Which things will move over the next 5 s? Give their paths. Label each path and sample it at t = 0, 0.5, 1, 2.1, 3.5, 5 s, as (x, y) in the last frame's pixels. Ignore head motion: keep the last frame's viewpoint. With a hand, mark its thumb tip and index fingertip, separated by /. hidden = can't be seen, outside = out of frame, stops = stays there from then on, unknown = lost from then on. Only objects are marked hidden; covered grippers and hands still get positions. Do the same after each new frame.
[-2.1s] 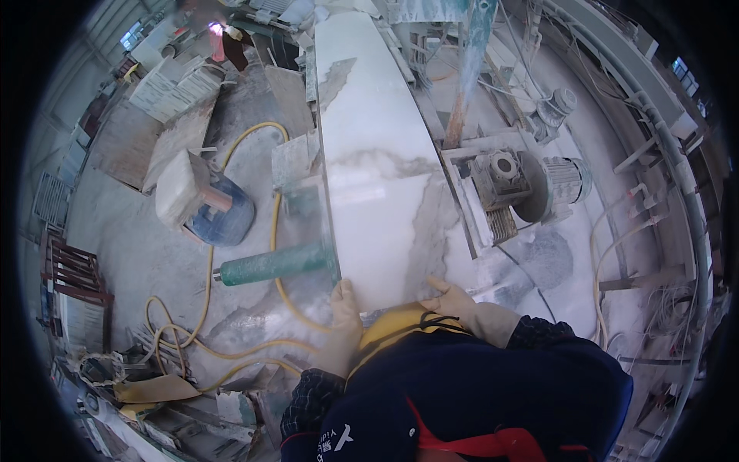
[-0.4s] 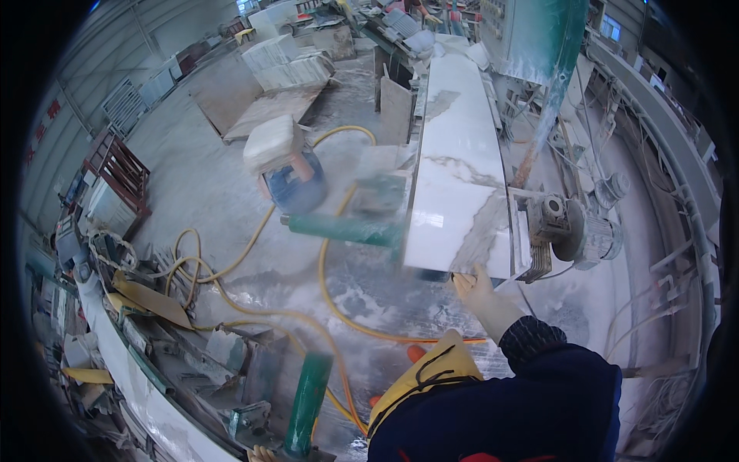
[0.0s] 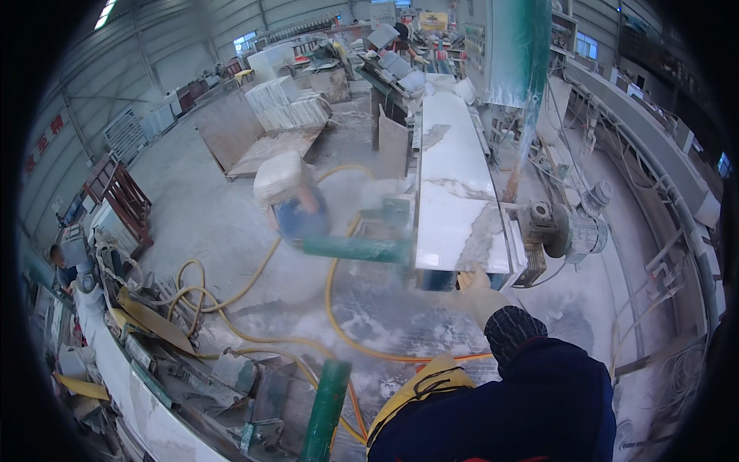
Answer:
white marble-patterned tile: (460, 231) (396, 268) stops
right hand: (475, 260)/(467, 263) (466, 265)/(460, 263) (356, 300)/(354, 302) (321, 356)/(318, 355) stops

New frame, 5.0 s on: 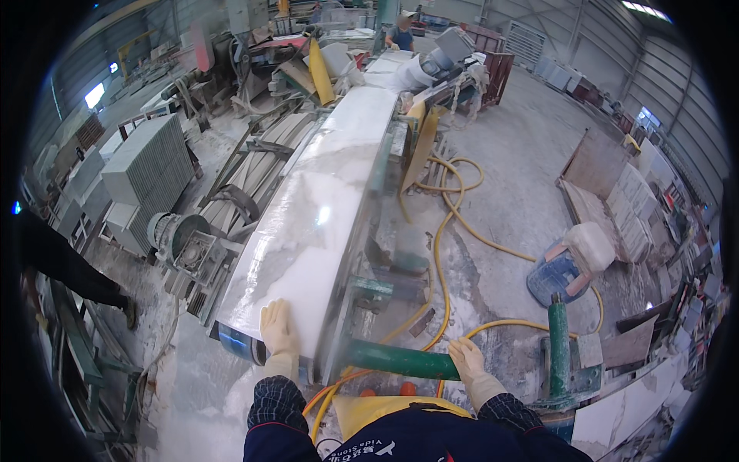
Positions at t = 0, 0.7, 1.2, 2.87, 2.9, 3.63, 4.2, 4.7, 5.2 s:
white marble-patterned tile: (283, 295) (281, 300) (282, 306) (274, 307) (274, 308) (277, 312) (296, 326) (498, 373) (529, 459)
left hand: (287, 315)/(286, 304) (285, 321)/(286, 309) (283, 326)/(284, 315) (285, 341)/(277, 325) (285, 341)/(277, 325) (263, 358)/(259, 354) (267, 363)/(275, 353) (441, 352)/(443, 350) (535, 418)/(528, 415)
right hand: (459, 344)/(459, 339) (462, 344)/(461, 337) (459, 344)/(458, 337) (376, 329)/(371, 323) (367, 327)/(362, 321) (310, 316)/(309, 312) (334, 350)/(334, 349) (484, 424)/(484, 414) outside

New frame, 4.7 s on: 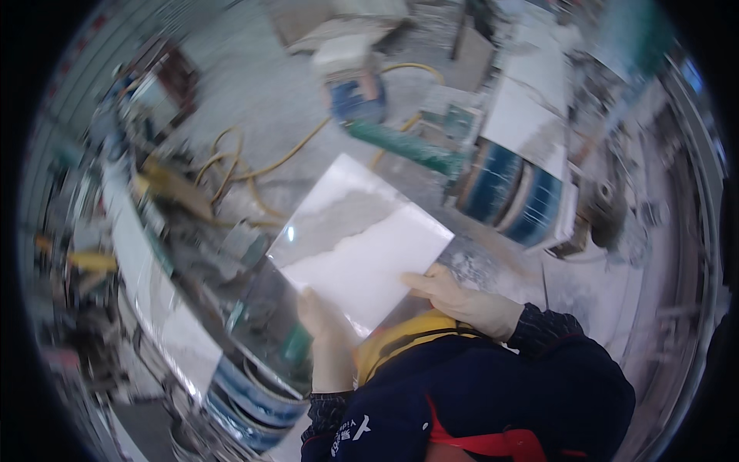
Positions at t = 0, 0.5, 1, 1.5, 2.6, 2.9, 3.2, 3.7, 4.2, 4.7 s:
white marble-patterned tile: (360, 240) (494, 236) (498, 226) (499, 210) (501, 198) (502, 196) (500, 193) (505, 185) stops
left hand: (309, 290)/(313, 282) (450, 211)/(446, 212) (454, 211)/(449, 212) (459, 205)/(453, 205) (461, 195)/(457, 195) (463, 196)/(462, 197) (450, 203)/(456, 208) (448, 195)/(460, 200) (444, 190)/(459, 199) (444, 189)/(455, 192)
right hand: (405, 282)/(398, 274) (511, 288)/(505, 280) (514, 268)/(502, 261) (505, 253)/(494, 249) (510, 236)/(499, 235) (509, 235)/(500, 234) (507, 232)/(498, 230) (474, 203)/(471, 190) (467, 206)/(458, 188) (512, 220)/(506, 204)

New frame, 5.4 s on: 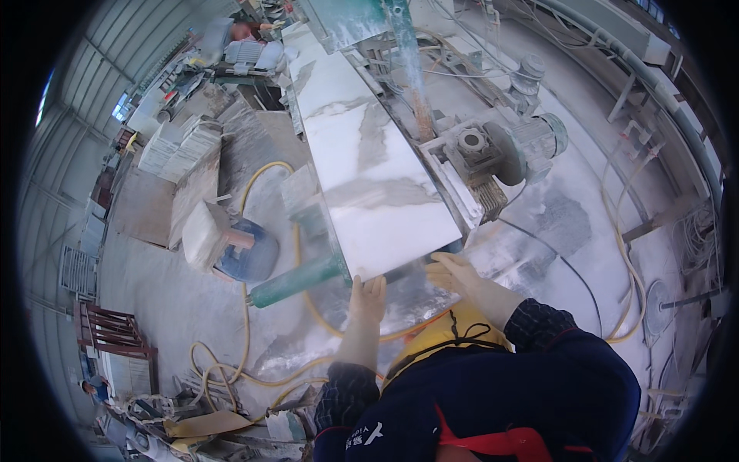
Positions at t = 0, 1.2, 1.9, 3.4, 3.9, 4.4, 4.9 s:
white marble-patterned tile: (389, 216) (363, 207) (339, 252) stops
left hand: (354, 286)/(367, 274) (374, 319)/(380, 319) outside outside outside outside outside
right hand: (440, 256)/(433, 258) (425, 243)/(420, 251) (413, 305)/(414, 305) (375, 340)/(376, 339) (361, 344)/(362, 343) (362, 325)/(363, 321) (371, 317)/(372, 310)

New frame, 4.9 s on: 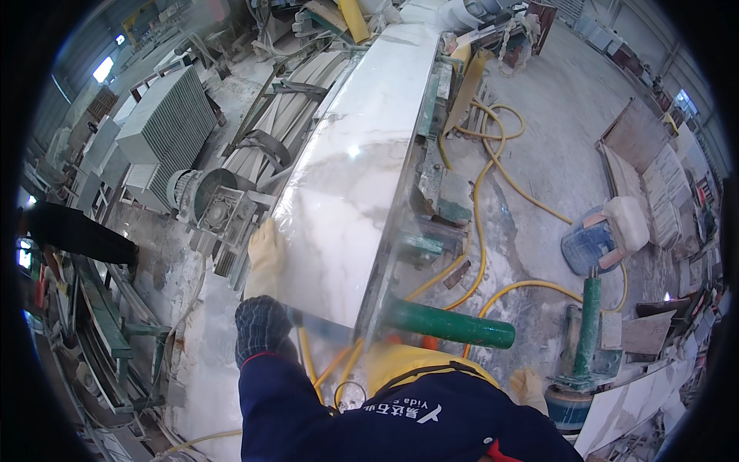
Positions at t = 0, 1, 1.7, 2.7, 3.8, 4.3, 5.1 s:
white marble-patterned tile: (329, 254) (311, 255) (321, 248) (315, 258) (310, 276) (308, 277) (549, 362)
left hand: (279, 237)/(269, 220) (322, 267)/(310, 260) (374, 251)/(361, 241) (361, 257)/(344, 247) (304, 298)/(285, 294) (289, 319)/(276, 314) (511, 317)/(513, 300)
right hand: (527, 368)/(526, 366) (495, 296)/(494, 297) (491, 306)/(489, 300) (489, 307)/(487, 300) (377, 255)/(375, 237) (345, 271)/(342, 263) (512, 408)/(520, 393)

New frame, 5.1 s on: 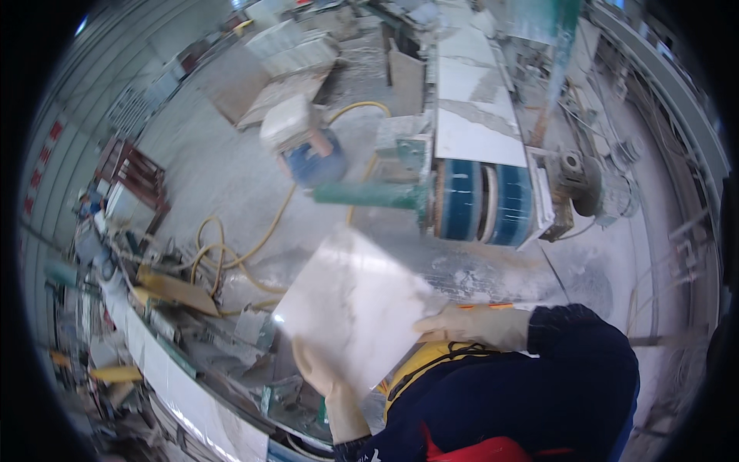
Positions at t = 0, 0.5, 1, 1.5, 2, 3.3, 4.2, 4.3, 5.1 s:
white marble-patterned tile: (352, 310) (478, 230) (478, 218) (479, 209) (478, 204) (483, 196) (486, 185) stops
left hand: (309, 348)/(300, 337) (431, 214)/(427, 207) (429, 234)/(427, 238) (430, 219)/(430, 224) (429, 215)/(429, 219) (435, 212)/(434, 211) (300, 443)/(293, 449) (300, 446)/(294, 452) (292, 459)/outside
right hand: (418, 329)/(407, 311) (513, 279)/(516, 263) (513, 260)/(504, 255) (511, 246)/(505, 240) (509, 243)/(502, 240) (477, 238)/(463, 244) (485, 219)/(477, 224) (485, 218)/(477, 223) (486, 214)/(480, 219)

